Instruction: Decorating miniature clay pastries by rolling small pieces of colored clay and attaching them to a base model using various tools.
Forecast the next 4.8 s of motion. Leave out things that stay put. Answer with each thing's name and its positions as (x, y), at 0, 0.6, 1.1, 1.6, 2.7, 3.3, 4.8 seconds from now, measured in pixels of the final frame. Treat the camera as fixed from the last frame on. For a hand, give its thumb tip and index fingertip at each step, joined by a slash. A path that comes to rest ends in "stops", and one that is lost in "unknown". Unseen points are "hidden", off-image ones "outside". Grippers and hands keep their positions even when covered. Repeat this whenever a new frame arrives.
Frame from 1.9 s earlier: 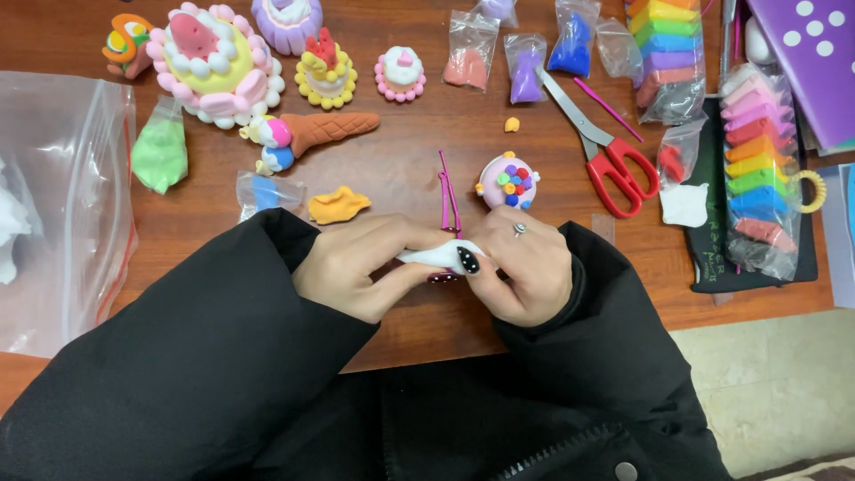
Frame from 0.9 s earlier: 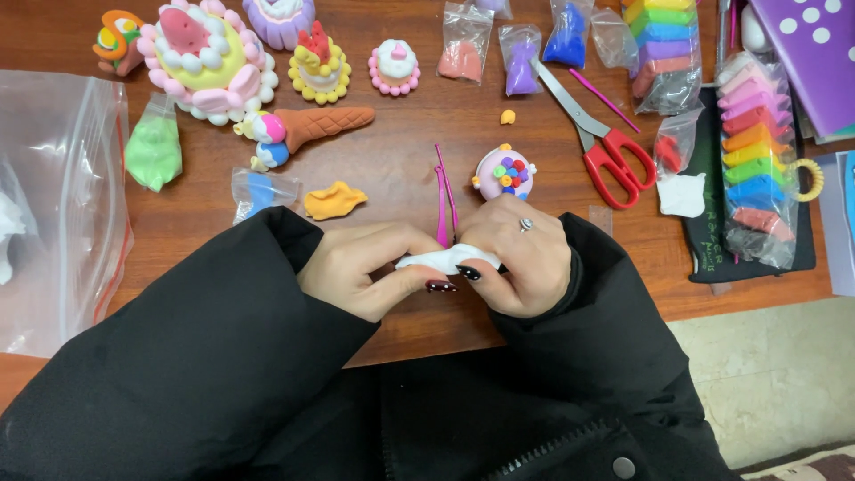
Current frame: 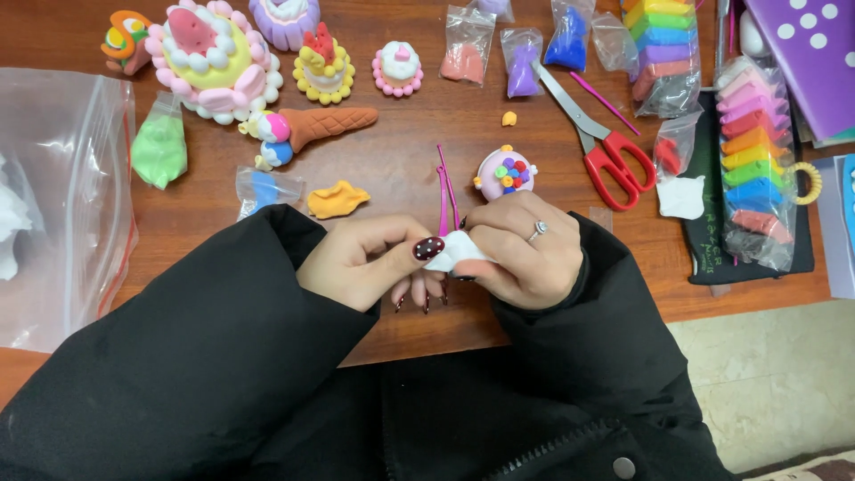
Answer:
white clay lump: (454, 251) (448, 223) (471, 179) (478, 143) hidden hidden hidden
pink clay cake with colorful flowers: (506, 176) (506, 176) (506, 176) (497, 146) hidden (494, 151) (494, 151)
left hand: (431, 241)/(442, 271) (428, 226)/(436, 246) (454, 176)/(464, 201) (459, 145)/(457, 171) (395, 130)/(517, 133) (327, 96)/(457, 61) (335, 108)/(491, 98)
right hand: (455, 264)/(470, 241) (524, 206)/(516, 228) (622, 202)/(589, 158) (588, 150)/(567, 138) (473, 211)/(453, 200) (450, 262)/(404, 218) (472, 232)/(437, 178)

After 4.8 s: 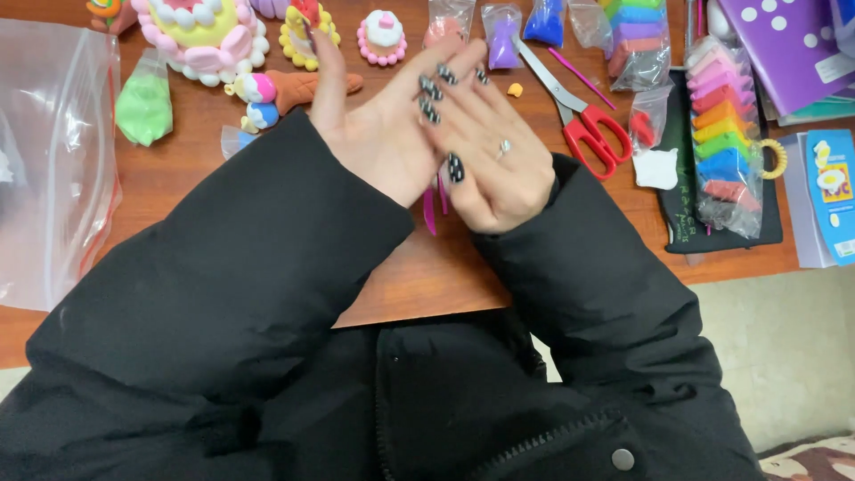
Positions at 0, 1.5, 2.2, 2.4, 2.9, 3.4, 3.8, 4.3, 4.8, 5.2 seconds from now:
small white clay piece: hidden hidden (566, 119) (566, 119) (566, 119) (566, 119) (564, 162) (567, 188) (564, 194) (555, 195)
clear plastic ruler: (588, 201) (588, 201) (588, 201) (601, 210) (613, 242) (619, 152) (570, 180) (591, 194) (596, 199) (586, 196)
left hand: (319, 41)/(468, 49) (357, 69)/(451, 66) (366, 75)/(440, 50) (371, 71)/(440, 45) (440, 104)/(470, 68) (459, 131)/(482, 111) (453, 134)/(478, 114) (458, 135)/(480, 119) (463, 141)/(484, 125) (463, 146)/(484, 128)
right hand: (452, 172)/(418, 121) (523, 145)/(525, 134) (610, 184)/(606, 163) (571, 248)/(588, 208) (619, 287)/(600, 259) (609, 155)/(589, 131) (568, 218)/(551, 197) (583, 246)/(564, 218) (575, 255)/(556, 219) (577, 257)/(554, 220)

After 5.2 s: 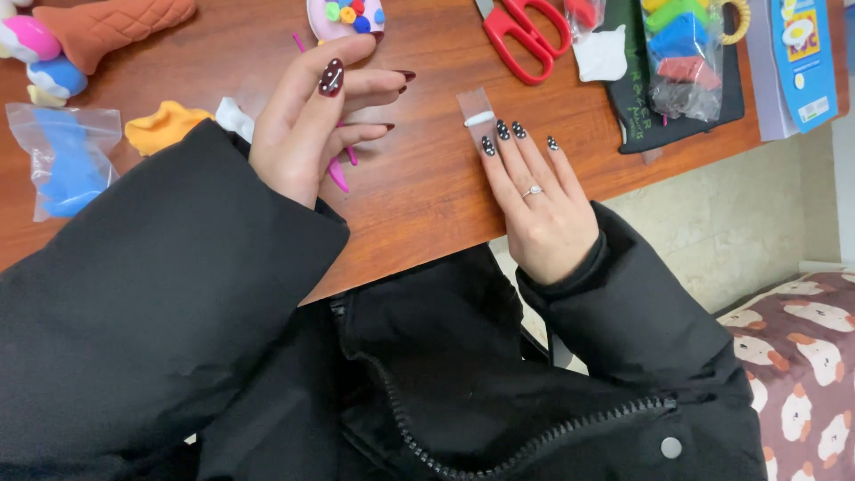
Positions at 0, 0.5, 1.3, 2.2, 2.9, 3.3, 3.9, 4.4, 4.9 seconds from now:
small white clay piece: (478, 119) (482, 117) (486, 116) (455, 116) (451, 105) (446, 111) (448, 56) (439, 60) (447, 80)
clear plastic ruler: (484, 134) (451, 144) (551, 102) (462, 116) (459, 106) (455, 114) (445, 69) (439, 77) (451, 77)
left hand: (332, 78)/(365, 44) (440, 140)/(455, 134) (469, 108)/(469, 93) (396, 176)/(392, 144) (329, 130)/(337, 99) (328, 133)/(338, 101) (325, 132)/(338, 100) stops
right hand: (518, 188)/(487, 147) (459, 213)/(458, 173) (515, 168)/(583, 51) (450, 186)/(458, 77) (452, 171)/(450, 65) (450, 177)/(448, 70) (432, 153)/(436, 34) (429, 156)/(431, 40) (437, 151)/(443, 45)

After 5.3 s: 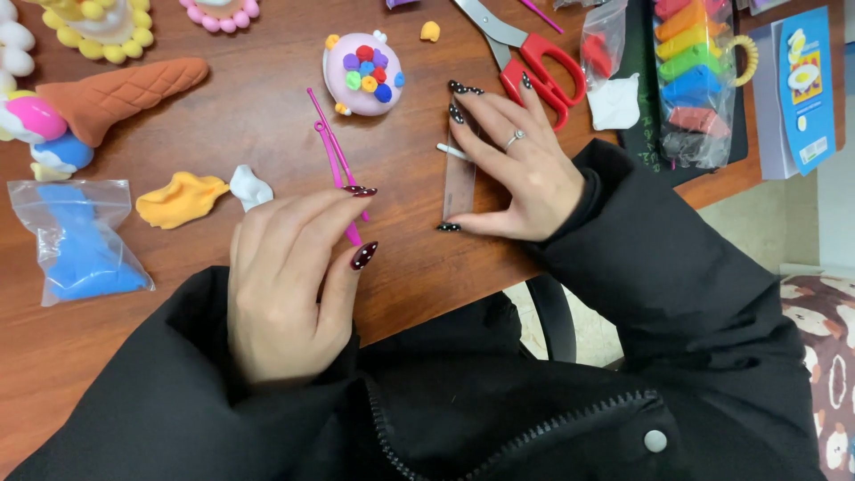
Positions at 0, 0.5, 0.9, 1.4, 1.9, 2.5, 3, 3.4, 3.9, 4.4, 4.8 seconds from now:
small white clay piece: (456, 152) (466, 141) (464, 146) (450, 197) (455, 187) (455, 187) (444, 195) (447, 179) (441, 176) stops
clear plastic ruler: (460, 163) (475, 149) (480, 158) (467, 195) (472, 174) (461, 174) (443, 189) (453, 157) (428, 148) (425, 149) (502, 134)
right hand: (450, 214)/(457, 110) (458, 221)/(466, 122) (464, 224)/(474, 121) (457, 250)/(464, 150) (459, 244)/(465, 145) (444, 238)/(457, 132) (429, 242)/(440, 138) (427, 226)/(442, 121) (404, 219)/(424, 115) (404, 212)/(425, 108) (484, 190)/(507, 90)

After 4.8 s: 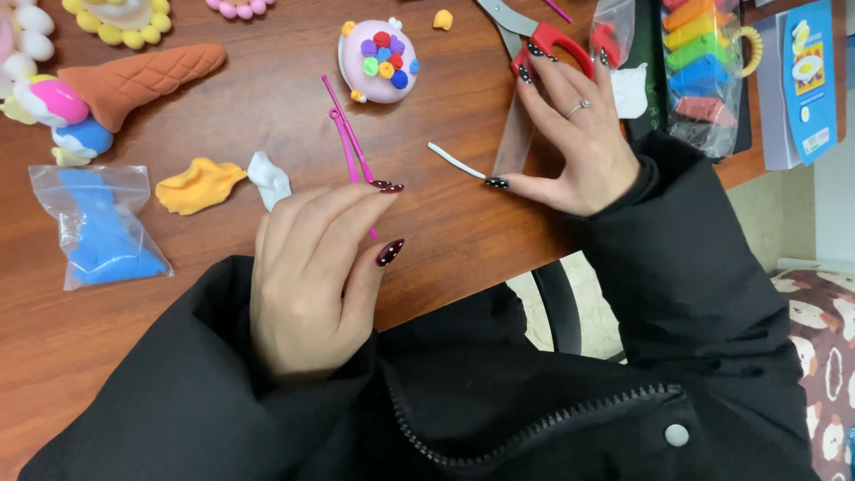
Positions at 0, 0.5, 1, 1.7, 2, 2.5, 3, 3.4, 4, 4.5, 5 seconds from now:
small white clay piece: (456, 162) (456, 162) (448, 173) (483, 159) (483, 129) (466, 49) (527, 65) (471, 130) (366, 201) (370, 204) (382, 196)
clear plastic ruler: (517, 124) (542, 139) (537, 116) stops
pink clay cake with colorful flowers: (377, 61) (377, 61) (377, 61) (377, 61) (377, 61) (390, 64) (384, 77) (334, 93) (343, 101) (348, 112) (349, 117)
left hand: (377, 232)/(390, 196) (367, 225)/(382, 190) (360, 234)/(380, 200) (359, 208)/(370, 181) (369, 142)/(349, 77) (409, 88)/(355, 44) (433, 152)/(346, 42) (295, 179)/(236, 41) (276, 171)/(239, 43) (341, 194)/(252, 46) (320, 200)/(262, 56)
right hand: (498, 180)/(522, 80) (531, 201)/(529, 102) (461, 179)/(470, 160) (484, 174)/(482, 125) (495, 147)/(481, 121) (479, 76)/(454, 59) (526, 100)/(496, 80) (488, 153)/(487, 125) (399, 201)/(397, 189) (399, 190)/(396, 185) (429, 184)/(434, 167)

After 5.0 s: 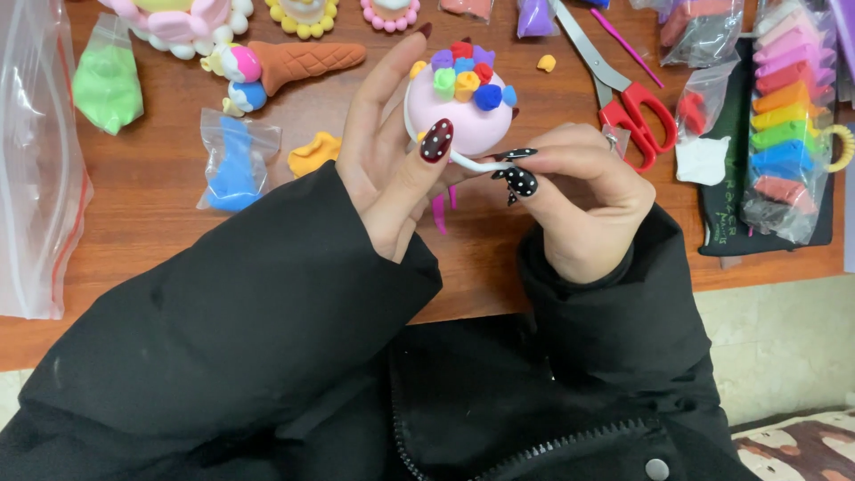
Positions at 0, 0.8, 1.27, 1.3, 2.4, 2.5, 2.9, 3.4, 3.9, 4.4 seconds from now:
small white clay piece: (478, 166) (489, 169) (504, 184) (504, 185) (508, 158) (513, 157) (497, 170) (473, 176) (489, 221) (481, 231)
pink clay cake with colorful flowers: (458, 107) (465, 113) (479, 125) (479, 126) (481, 107) (488, 108) (484, 113) (484, 127) (521, 174) (521, 192)
left hand: (441, 144)/(414, 39) (447, 160)/(432, 41) (451, 170)/(448, 51) (453, 168)/(450, 49) (397, 114)/(427, 43) (397, 117)/(430, 46) (445, 160)/(436, 48) (470, 186)/(471, 77) (490, 214)/(508, 130) (481, 201)/(517, 122)
right hand: (513, 175)/(521, 160) (534, 150)/(560, 142) (551, 151)/(572, 121) (563, 151)/(579, 118) (555, 163)/(554, 64) (509, 173)/(543, 53) (519, 196)/(548, 53) (522, 191)/(534, 54) (507, 231)/(514, 108) (492, 214)/(521, 137)

